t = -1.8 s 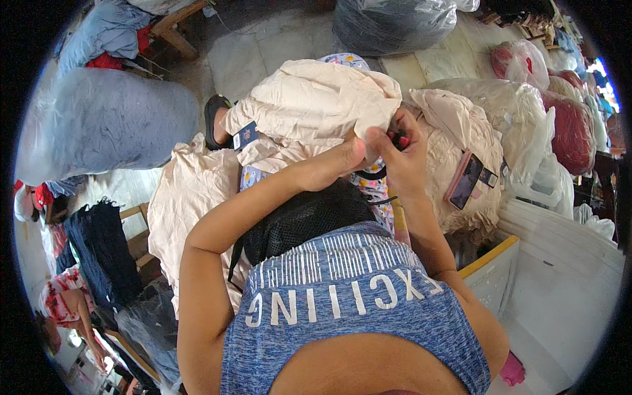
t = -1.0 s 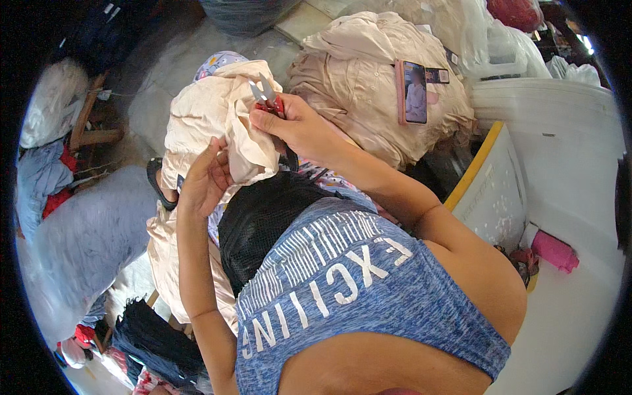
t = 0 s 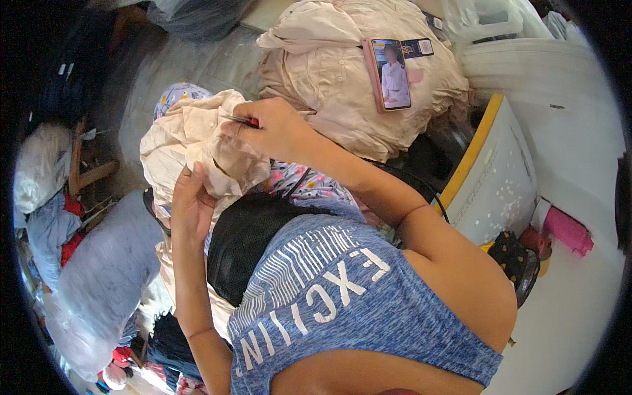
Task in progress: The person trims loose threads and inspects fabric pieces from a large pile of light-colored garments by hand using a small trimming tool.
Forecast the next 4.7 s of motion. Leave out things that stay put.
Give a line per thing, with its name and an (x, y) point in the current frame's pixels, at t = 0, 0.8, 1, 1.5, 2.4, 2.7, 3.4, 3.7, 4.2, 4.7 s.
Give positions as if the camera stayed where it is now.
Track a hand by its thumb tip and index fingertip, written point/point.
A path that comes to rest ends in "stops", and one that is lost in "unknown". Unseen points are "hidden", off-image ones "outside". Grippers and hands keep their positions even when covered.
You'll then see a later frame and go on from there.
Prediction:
cream garment with navy tag: (196, 146) (182, 156) (159, 200) (173, 199) (175, 192) (172, 195) (174, 191) (174, 189) (195, 151) (189, 158)
red-handled thread snips: (247, 121) (224, 144) (201, 159) (207, 134) (214, 173) (211, 171) (211, 166) (210, 165) (251, 132) (229, 150)
left hand: (199, 163)/(210, 151) (179, 175)/(192, 162) (186, 219)/(200, 203) (214, 188)/(222, 180) (201, 176)/(206, 165) (203, 178)/(207, 169) unknown
right hand: (230, 131)/(239, 124) (201, 163)/(207, 158) (184, 185)/(194, 180) (194, 160)/(197, 153) (219, 188)/(209, 161) (213, 176)/(215, 163) (212, 171)/(218, 161) (213, 173)/(219, 164) (234, 167)/(237, 159) (229, 130)/(220, 152)

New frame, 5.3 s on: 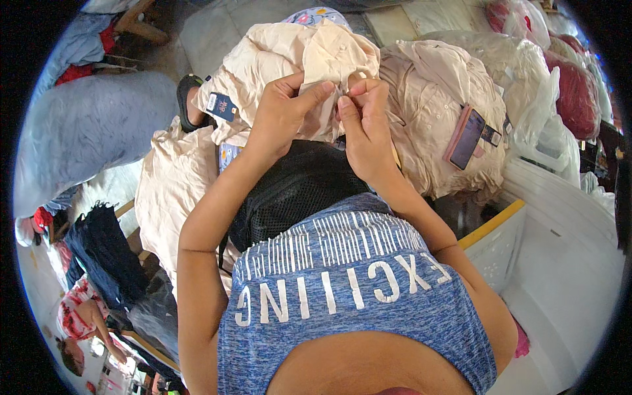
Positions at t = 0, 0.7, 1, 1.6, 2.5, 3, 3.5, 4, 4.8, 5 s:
cream garment with navy tag: (291, 69) (294, 71) (294, 71) (288, 66) (274, 89) (269, 91) (266, 87) (274, 80) (301, 70) (301, 67)
red-handled thread snips: (345, 96) (350, 92) (352, 90) (349, 107) (385, 70) (374, 67) (363, 60) (357, 66) (356, 73) (355, 67)
left hand: (329, 88)/(332, 83) (338, 91)/(342, 81) (338, 93)/(343, 83) (292, 63)/(314, 63) (338, 93)/(347, 99) (340, 105)/(341, 107) (332, 91)/(330, 96) (318, 82)/(322, 86) (330, 91)/(331, 88) (332, 102)/(332, 95)
right hand: (342, 101)/(353, 95) (352, 95)/(362, 90) (354, 95)/(364, 90) (323, 108)/(332, 91) (366, 73)/(369, 80) (347, 72)/(345, 70) (332, 66)/(341, 66) (327, 69)/(339, 69) (331, 76)/(341, 75) (333, 71)/(341, 71)

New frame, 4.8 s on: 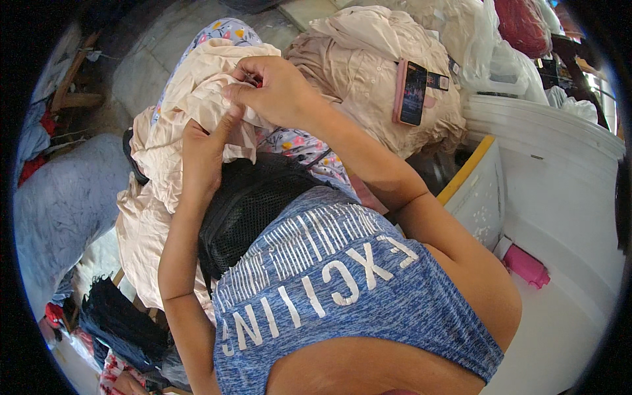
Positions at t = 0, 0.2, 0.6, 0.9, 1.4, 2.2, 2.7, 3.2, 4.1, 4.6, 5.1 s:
cream garment with navy tag: (199, 101) (200, 97) (201, 97) (194, 105) (176, 123) (174, 128) (174, 128) (174, 128) (172, 130) (172, 129) (177, 124)
red-handled thread snips: (253, 79) (253, 72) (267, 83) (255, 128) (235, 106) (239, 101) (238, 102) (240, 103) (252, 100) (257, 86) (239, 99)
left hand: (234, 108)/(236, 104) (240, 117)/(241, 110) (222, 108)/(225, 98) (217, 108)/(221, 102) (221, 113)/(223, 106) (222, 112)/(228, 106) (226, 113)/(229, 110) (230, 115)/(231, 105) (224, 113)/(229, 106) (230, 113)/(232, 109) (225, 116)/(227, 107)
right hand: (228, 94)/(241, 87) (232, 86)/(242, 81) (237, 92)/(250, 75) (237, 140)/(238, 100) (231, 112)/(238, 92) (234, 105)/(241, 96) (234, 107)/(241, 96) (236, 106)/(243, 98) (239, 104)/(244, 89) (241, 90)/(241, 84) (239, 106)/(243, 88)

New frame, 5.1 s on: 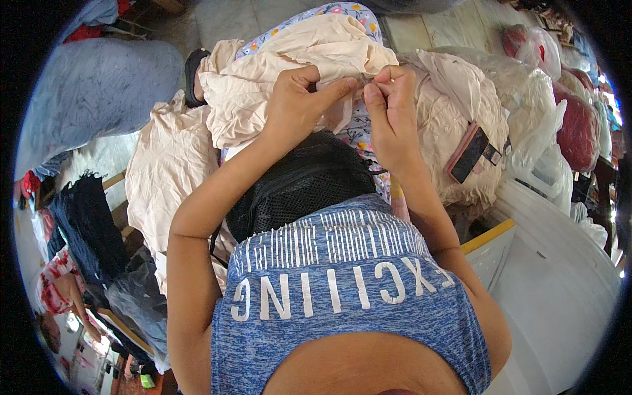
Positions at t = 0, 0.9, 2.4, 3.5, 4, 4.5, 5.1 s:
cream garment with navy tag: (288, 67) (286, 67) (283, 69) (291, 66) (293, 71) (295, 59) (304, 63)
red-handled thread snips: (371, 83) (370, 83) (396, 76) (372, 82) (374, 87) (388, 88) (369, 90)
left hand: (340, 88)/(342, 81) (351, 89)/(350, 83) (343, 73)/(349, 78) (354, 94)/(353, 89) (355, 100)/(355, 93) (346, 91)/(341, 92) (338, 90)/(341, 86)
right hand: (369, 88)/(379, 77) (371, 84)/(378, 76) (377, 66)/(377, 63) (372, 85)/(382, 72) (372, 88)/(382, 77) (369, 83)/(378, 71) (359, 86)/(361, 79)

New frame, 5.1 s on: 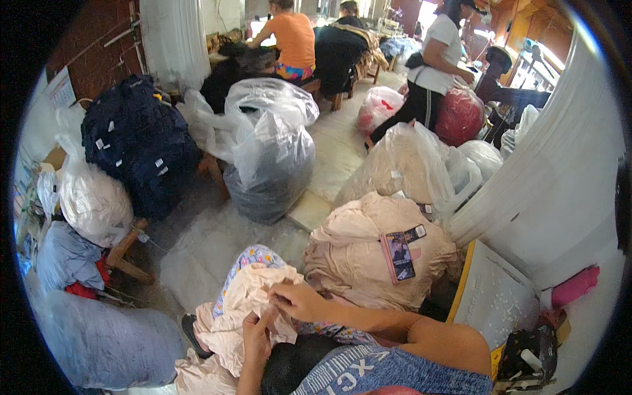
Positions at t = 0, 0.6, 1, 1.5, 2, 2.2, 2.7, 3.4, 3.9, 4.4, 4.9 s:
cream garment with navy tag: (242, 308) (236, 322) (238, 323) (234, 325) (236, 326) (236, 325) (236, 325) (238, 323) (239, 324) (237, 320) (240, 310)
red-handled thread snips: (281, 299) (290, 288) (296, 287) (289, 284) (293, 281) (293, 279) (291, 279) (292, 280) (293, 283) (283, 306) (276, 297)
left hand: (269, 310)/(271, 306) (268, 293)/(271, 304) (274, 297)/(275, 304) (277, 299)/(273, 310) (275, 299)/(278, 312) (274, 297)/(276, 312) (285, 302)/(281, 312) (287, 303)/(280, 309) (286, 304)/(283, 307) (265, 304)/(264, 306) (268, 305)/(267, 299)
right hand: (275, 302)/(274, 297) (279, 289)/(282, 286) (286, 290)/(288, 287) (280, 290)/(282, 290) (281, 288)/(288, 284) (280, 287)/(288, 283) (278, 286)/(287, 284) (278, 286)/(288, 284) (278, 286)/(285, 285) (275, 311)/(271, 296) (275, 301)/(274, 289)

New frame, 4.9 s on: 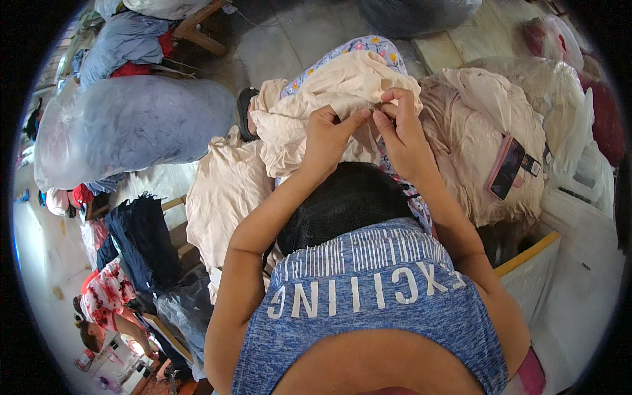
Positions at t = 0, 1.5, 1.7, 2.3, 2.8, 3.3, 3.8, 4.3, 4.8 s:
red-handled thread snips: (383, 110) (386, 110) (385, 110) (402, 111) (409, 102) (386, 113) (388, 115) (404, 122) (423, 105)
left hand: (366, 113)/(368, 106) (371, 123)/(369, 119) (373, 123)/(371, 120) (371, 121)/(368, 112) (374, 125)/(370, 128) (372, 125)/(361, 129) (373, 129)/(358, 134) (377, 125)/(371, 113) (378, 132)/(378, 126)
right hand: (379, 113)/(387, 98) (381, 112)/(388, 97) (381, 112)/(389, 98) (385, 107)/(390, 97) (396, 97)/(398, 89) (387, 117)/(394, 106) (387, 114)/(393, 106) (387, 117)/(392, 98) (406, 104)/(405, 97)

